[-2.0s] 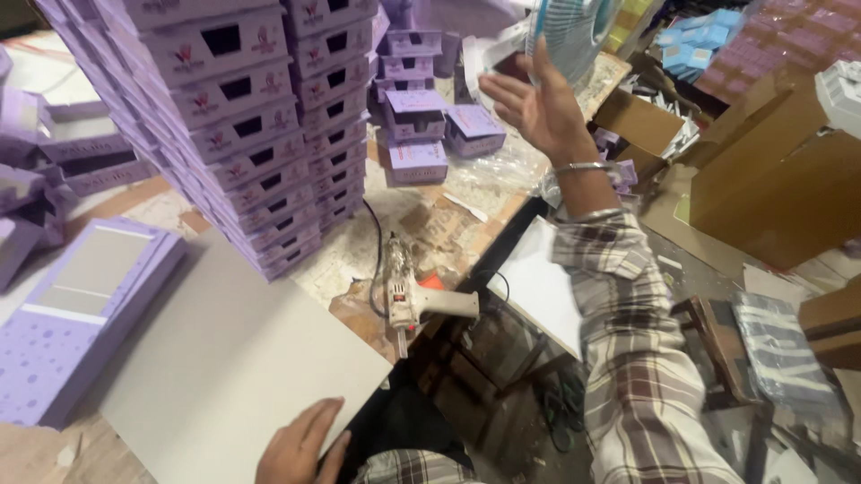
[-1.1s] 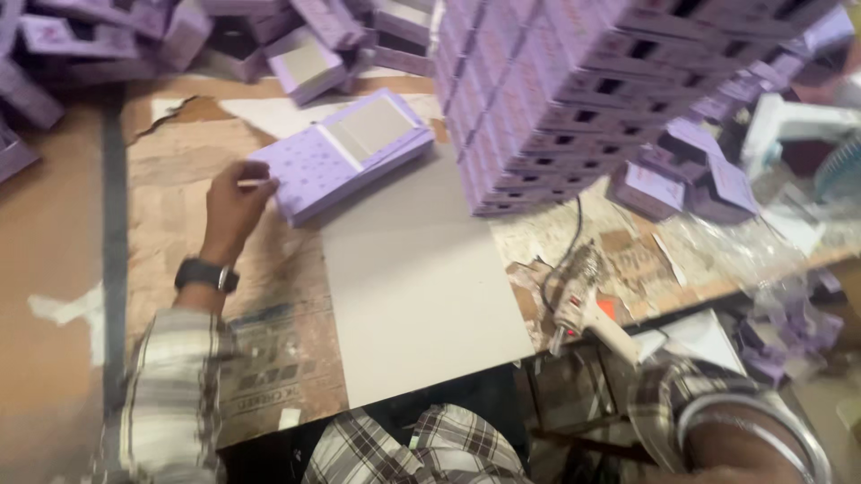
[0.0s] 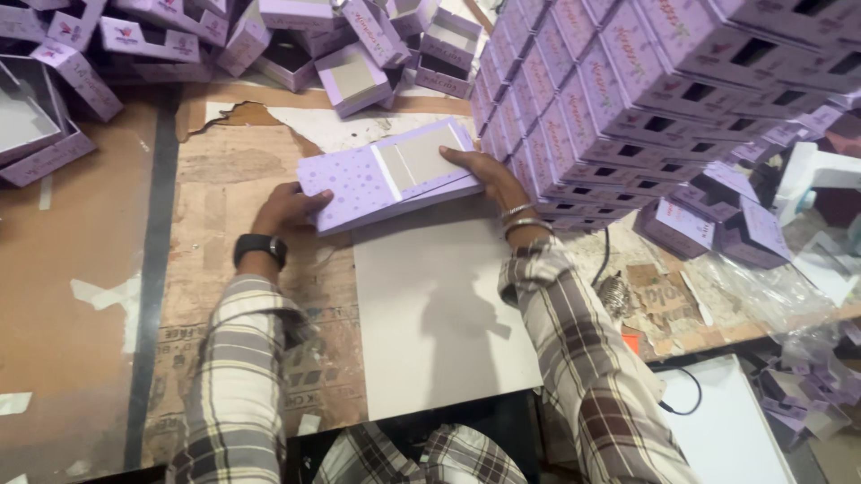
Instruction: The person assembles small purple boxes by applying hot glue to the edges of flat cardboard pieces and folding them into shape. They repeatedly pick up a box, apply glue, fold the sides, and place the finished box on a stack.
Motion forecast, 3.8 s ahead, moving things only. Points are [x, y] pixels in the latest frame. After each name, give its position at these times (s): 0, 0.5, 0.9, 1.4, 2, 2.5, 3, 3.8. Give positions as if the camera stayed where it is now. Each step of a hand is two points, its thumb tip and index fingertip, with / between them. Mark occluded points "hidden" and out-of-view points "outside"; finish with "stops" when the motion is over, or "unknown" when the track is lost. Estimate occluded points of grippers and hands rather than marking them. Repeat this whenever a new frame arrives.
stack of flat purple cardboard covers: [390, 175] [401, 293] [406, 282] [402, 257] [397, 271] [402, 272] [396, 277] [403, 282]
left hand: [331, 192]/[327, 189] [327, 318]/[311, 263] [344, 296]/[307, 241] [335, 307]/[309, 233] [321, 300]/[300, 243] [319, 300]/[307, 245] [314, 279]/[303, 247] [311, 276]/[306, 244]
right hand: [439, 147]/[443, 156] [477, 320]/[495, 263] [487, 312]/[502, 249] [500, 310]/[503, 242] [491, 327]/[503, 251] [494, 302]/[507, 255] [435, 395]/[436, 322] [465, 301]/[520, 229]

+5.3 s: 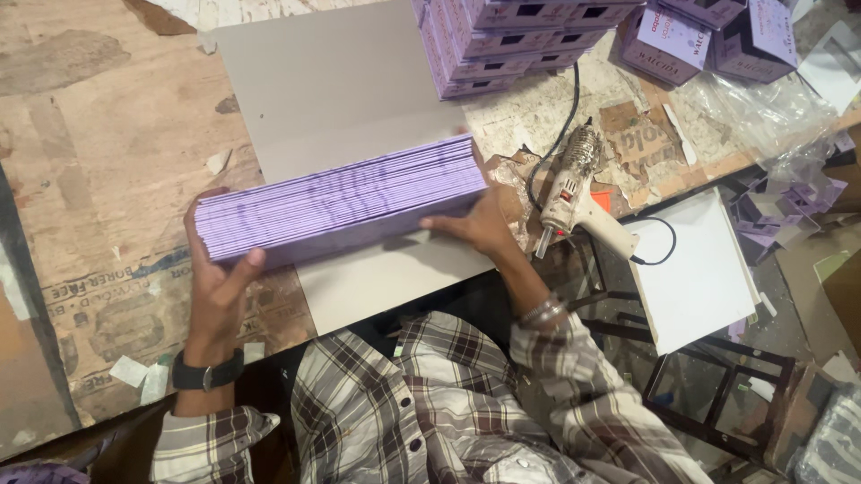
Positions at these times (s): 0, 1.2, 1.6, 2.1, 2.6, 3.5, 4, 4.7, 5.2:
stack of flat purple cardboard covers: [342, 204] [379, 185] stops
small purple notched box tray: hidden hidden hidden hidden outside [405, 238] [452, 297] [415, 292] [426, 301]
white hot glue gun: [574, 195] [574, 195] [574, 195] [574, 195] [574, 195] [574, 195] [580, 194] [605, 251] [501, 258]
left hand: [259, 246]/[211, 186] [259, 264]/[252, 237] [219, 269]/[212, 248] outside outside [397, 279]/[383, 236] [393, 303]/[386, 307] [356, 278]/[384, 235] [360, 278]/[382, 242]
right hand: [424, 223]/[472, 132] [417, 281]/[403, 270] [414, 304]/[405, 270] [495, 258]/[496, 253] [522, 248]/[530, 237] [518, 241]/[550, 169] [573, 241]/[599, 197] [609, 289]/[580, 255] [520, 300]/[507, 278]

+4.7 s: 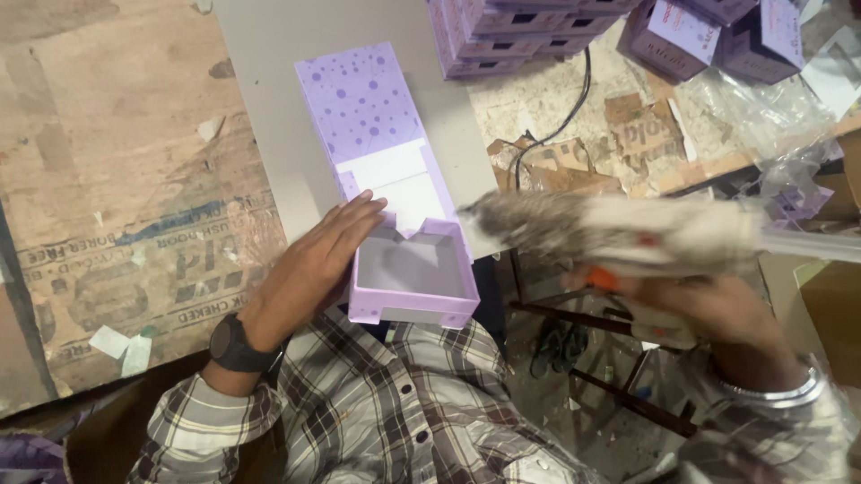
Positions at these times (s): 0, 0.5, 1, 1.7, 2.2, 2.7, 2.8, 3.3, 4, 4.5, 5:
small purple notched box tray: [412, 272] [423, 282] [424, 282] [413, 283] [397, 201] [384, 208] [373, 213] [416, 170] stops
white hot glue gun: [619, 239] [503, 241] [506, 242] [567, 253] [669, 195] [659, 216] [652, 209] [597, 265] [489, 247] [501, 240] [503, 231]
left hand: [350, 253]/[382, 209] [355, 254]/[380, 216] [350, 252]/[380, 218] [349, 261]/[381, 217] [361, 154]/[411, 139] [351, 220]/[305, 175] [344, 212]/[315, 159] [423, 186]/[410, 112] [430, 195]/[413, 122] stops
right hand: [620, 279]/[591, 241] [522, 285]/[509, 262] [523, 283]/[509, 250] [568, 298]/[532, 270] [653, 230]/[633, 191] [645, 241]/[635, 219] [642, 236]/[629, 219] [589, 297]/[577, 251] [484, 284]/[462, 261] [494, 276]/[476, 255] [502, 269]/[477, 254]

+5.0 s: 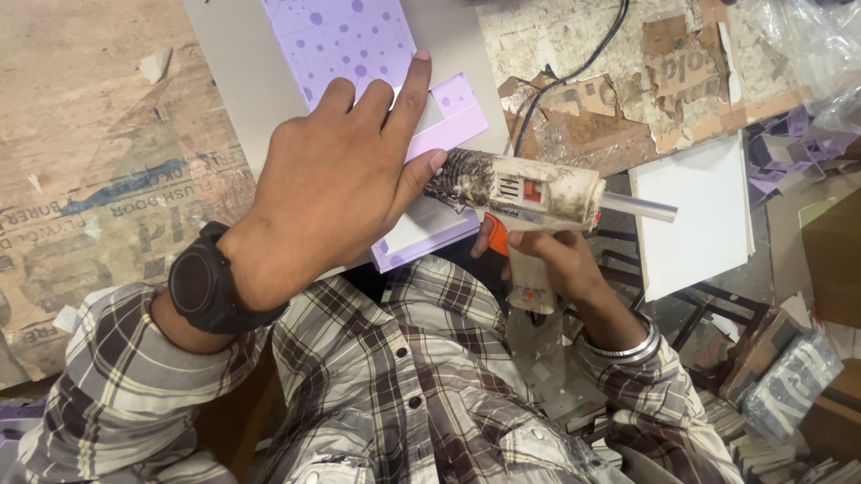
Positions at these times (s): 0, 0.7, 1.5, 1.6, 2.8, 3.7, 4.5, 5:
small purple notched box tray: [420, 132] [420, 131] [419, 122] [422, 128] [402, 143] [423, 141] [418, 145] [415, 145]
white hot glue gun: [522, 195] [522, 202] [583, 143] [583, 143] [577, 142] [554, 266] [599, 256] [645, 207]
left hand: [438, 159]/[417, 54] [439, 156]/[417, 50] [430, 142]/[412, 44] [435, 152]/[418, 51] [377, 213]/[318, 122] [383, 209]/[346, 148] [380, 209]/[346, 150] [378, 213]/[347, 156]
right hand: [515, 236]/[487, 215] [513, 244]/[488, 224] [455, 229]/[454, 190] [396, 240]/[406, 188] [558, 201]/[605, 136] [531, 319]/[513, 288] [573, 307]/[554, 285] [612, 262]/[596, 205]

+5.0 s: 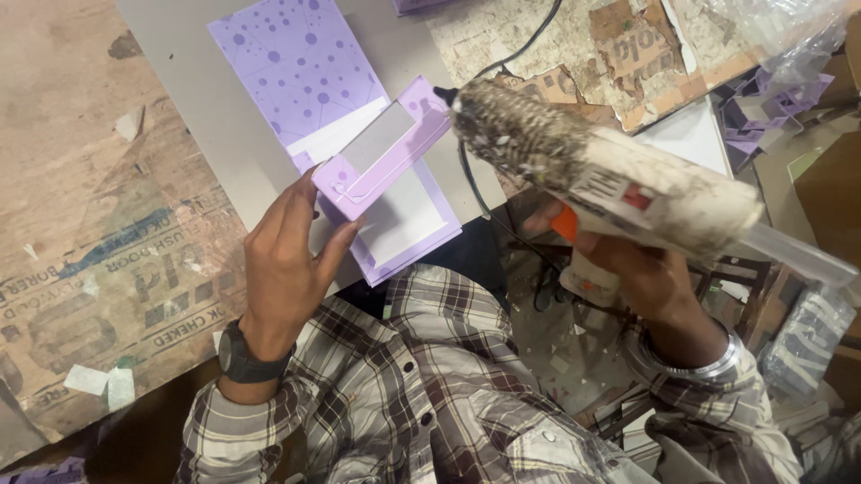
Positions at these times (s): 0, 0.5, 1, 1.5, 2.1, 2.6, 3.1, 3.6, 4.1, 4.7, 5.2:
purple dotted cardboard cover: [336, 132] [336, 132] [336, 132] [336, 132] [336, 132] [336, 132] [336, 132] [336, 132] [336, 132] [343, 145] [324, 153]
small purple notched box tray: [383, 151] [384, 148] [379, 146] [370, 165] [339, 101] [341, 102] [339, 113] [344, 116] [348, 117] [357, 141] [381, 198]
white hot glue gun: [605, 175] [561, 232] [620, 117] [564, 111] stops
left hand: [358, 220]/[319, 169] [359, 219]/[320, 166] [354, 220]/[310, 171] [306, 227]/[299, 171] [308, 170]/[263, 118] [309, 171]/[264, 127] [312, 176]/[274, 134] [310, 183]/[269, 139] [307, 187]/[267, 136] [300, 197]/[277, 158] [327, 233]/[298, 189]
right hand: [581, 232]/[558, 180] [560, 277]/[536, 249] [600, 163]/[591, 137] [461, 180]/[492, 129] [371, 128]/[360, 55] [374, 124]/[363, 57] [387, 129]/[370, 83] [400, 118]/[385, 93] [410, 125]/[383, 100] [402, 146]/[386, 112] [413, 157]/[397, 154]

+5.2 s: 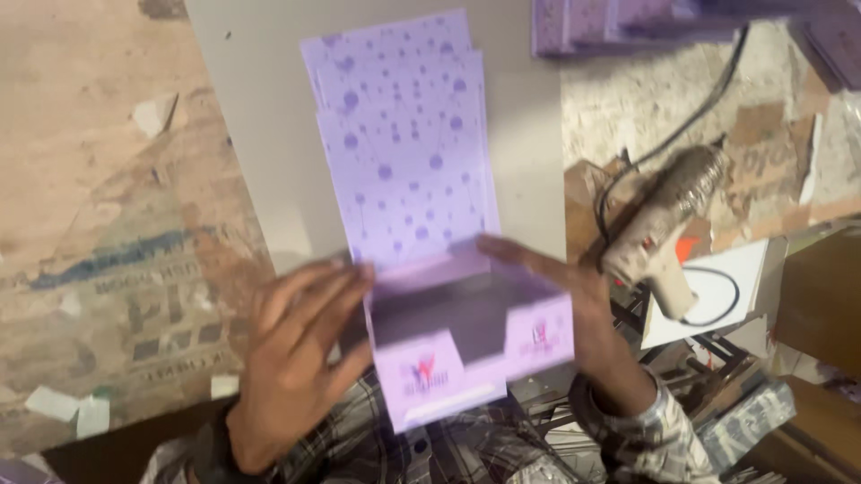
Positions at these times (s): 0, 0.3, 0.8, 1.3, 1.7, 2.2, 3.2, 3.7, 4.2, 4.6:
purple dotted cardboard cover: [417, 249] [415, 237] [414, 227] [465, 260] [476, 275] [466, 267] [469, 260] [477, 263] [486, 263] [478, 250]
small purple notched box tray: [468, 323] [460, 323] [456, 324] [482, 242] [498, 233] [504, 230] [467, 223] [471, 228] [468, 234] [505, 257]
white hot glue gun: [663, 226] [663, 226] [663, 226] [663, 226] [670, 222] [566, 368] [625, 391] [604, 309] [547, 380] [738, 222]
left hand: [387, 337]/[365, 271] [362, 318]/[360, 283] [358, 305]/[357, 271] [405, 296]/[381, 246] [441, 304]/[394, 236] [447, 298]/[408, 233] [424, 284]/[393, 241] [425, 288]/[396, 253] [432, 290]/[403, 254] [426, 289]/[428, 266]
right hand: [525, 289]/[497, 255] [496, 294]/[497, 248] [500, 292]/[508, 246] [665, 272]/[743, 228] [640, 279]/[705, 241] [557, 426]/[546, 392] [597, 432]/[587, 413] [594, 374]/[583, 359] [584, 379]/[575, 364] [705, 260]/[719, 243]

